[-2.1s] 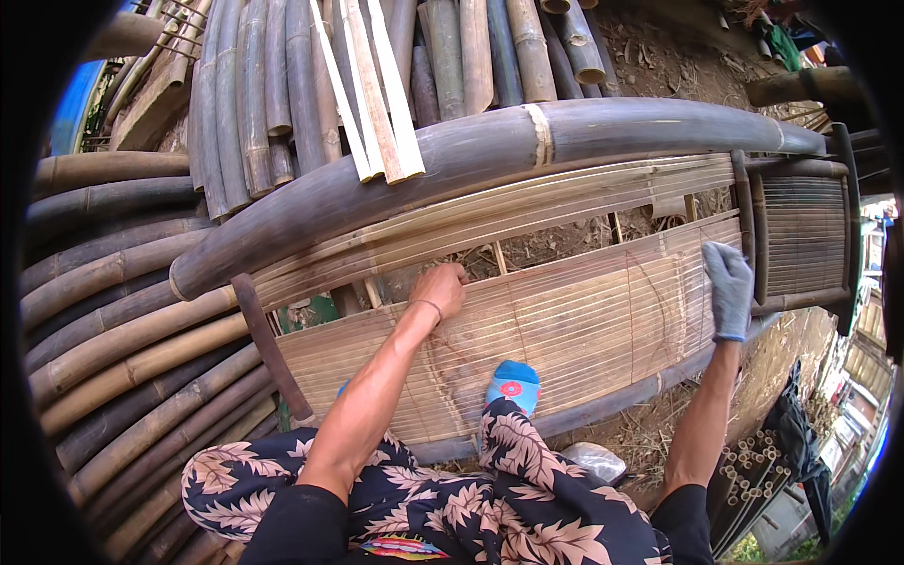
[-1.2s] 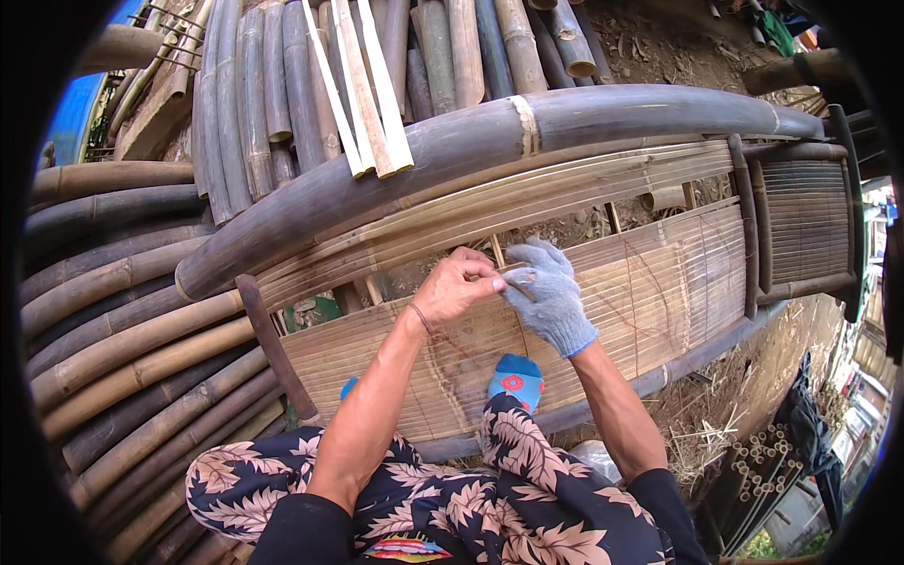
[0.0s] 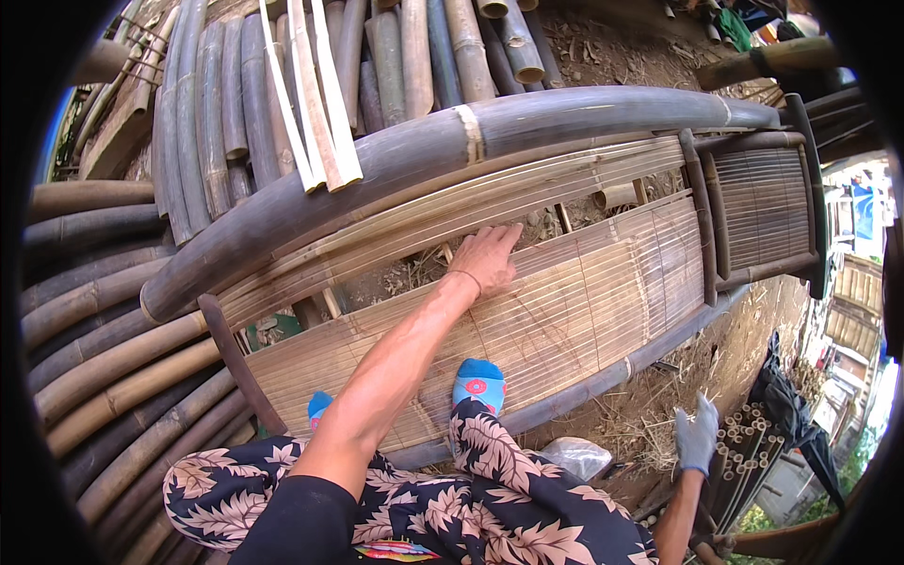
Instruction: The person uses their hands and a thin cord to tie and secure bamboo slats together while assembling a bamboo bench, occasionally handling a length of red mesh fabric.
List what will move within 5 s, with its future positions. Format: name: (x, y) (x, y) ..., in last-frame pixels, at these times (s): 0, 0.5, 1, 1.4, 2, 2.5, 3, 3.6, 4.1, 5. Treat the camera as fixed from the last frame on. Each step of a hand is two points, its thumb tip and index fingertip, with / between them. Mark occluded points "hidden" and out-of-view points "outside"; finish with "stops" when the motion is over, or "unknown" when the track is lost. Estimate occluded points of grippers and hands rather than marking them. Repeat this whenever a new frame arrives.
thin reddish-brown cord: (544, 339) (510, 294) (474, 317) (471, 302) (471, 313) (518, 318) (467, 303) stops
thin reddish-brown cord: (586, 287) (586, 287) (586, 287) (586, 287) (586, 287) (586, 287) (596, 260) (696, 254) (598, 243) (605, 281)
left hand: (510, 260)/(515, 225) (604, 318)/(586, 314) (440, 273)/(430, 271) (453, 278)/(452, 286) (449, 278)/(448, 290) (485, 271)/(487, 248) (548, 368)/(568, 337) (631, 273)/(633, 266) (525, 238)/(525, 240) (549, 355)/(551, 337)
right hand: (680, 412)/(702, 395) (566, 331)/(571, 318) (714, 385)/(735, 372) (476, 302)/(488, 298) (496, 321)/(509, 326) (553, 333)/(560, 335) (578, 251)/(591, 250) (740, 291)/(738, 293) (629, 200)/(631, 204) (588, 262)/(594, 251)

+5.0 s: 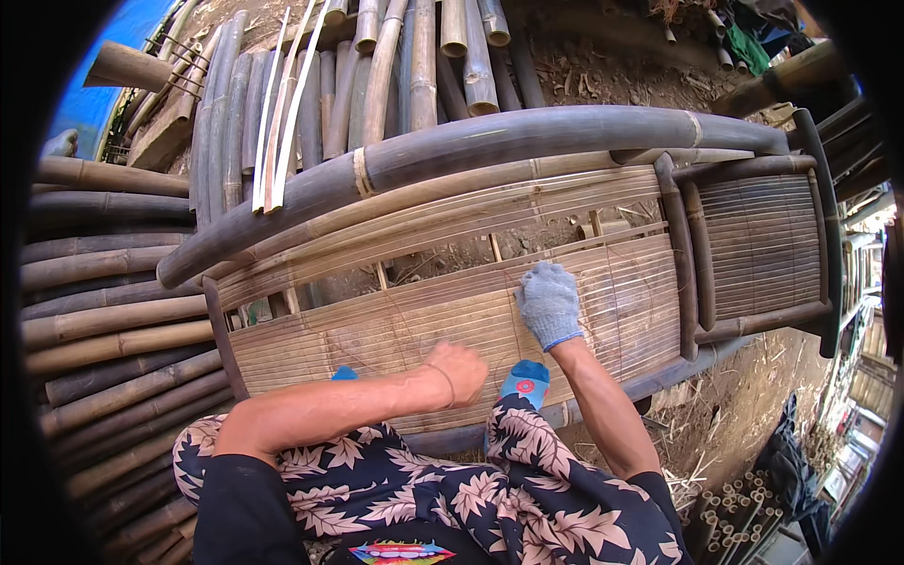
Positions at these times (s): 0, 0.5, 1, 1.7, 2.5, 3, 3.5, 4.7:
thin reddish-brown cord: (508, 311) (511, 265) (495, 259) (503, 296) (495, 284) (495, 283) hidden (612, 236)
thin reddish-brown cord: hidden hidden hidden hidden (602, 266) (602, 266) (605, 286) (615, 249)
left hand: (465, 382)/(474, 365) (462, 268)/(465, 262) (481, 263)/(478, 265) (480, 246)/(482, 246) (486, 272)/(484, 285) (488, 267)/(486, 282) (537, 255)/(537, 247) (566, 245)/(563, 242)
right hand: (522, 293)/(531, 283) (592, 213)/(602, 221) (500, 256)/(501, 251) (806, 401)/(810, 394) (517, 305)/(524, 308) (511, 326)/(517, 327) (638, 343)/(635, 334) (665, 210)/(665, 217)

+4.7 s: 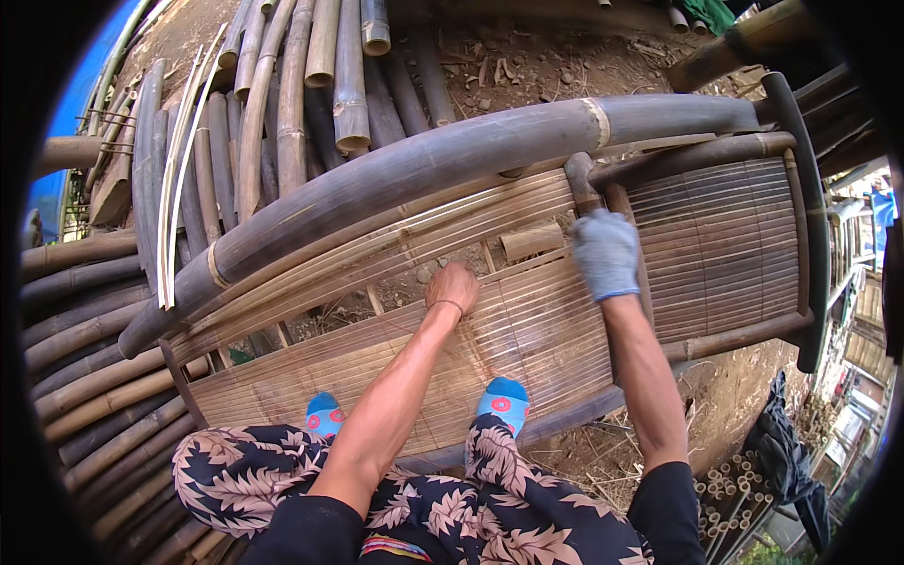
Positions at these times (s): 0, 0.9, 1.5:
thin reddish-brown cord: (516, 282) (618, 329) (544, 289)
left hand: (467, 276)/(469, 269) (579, 337)/(575, 329) (523, 277)/(517, 270)
right hand: (583, 226)/(586, 233) (817, 351)/(806, 351) (586, 245)/(578, 261)

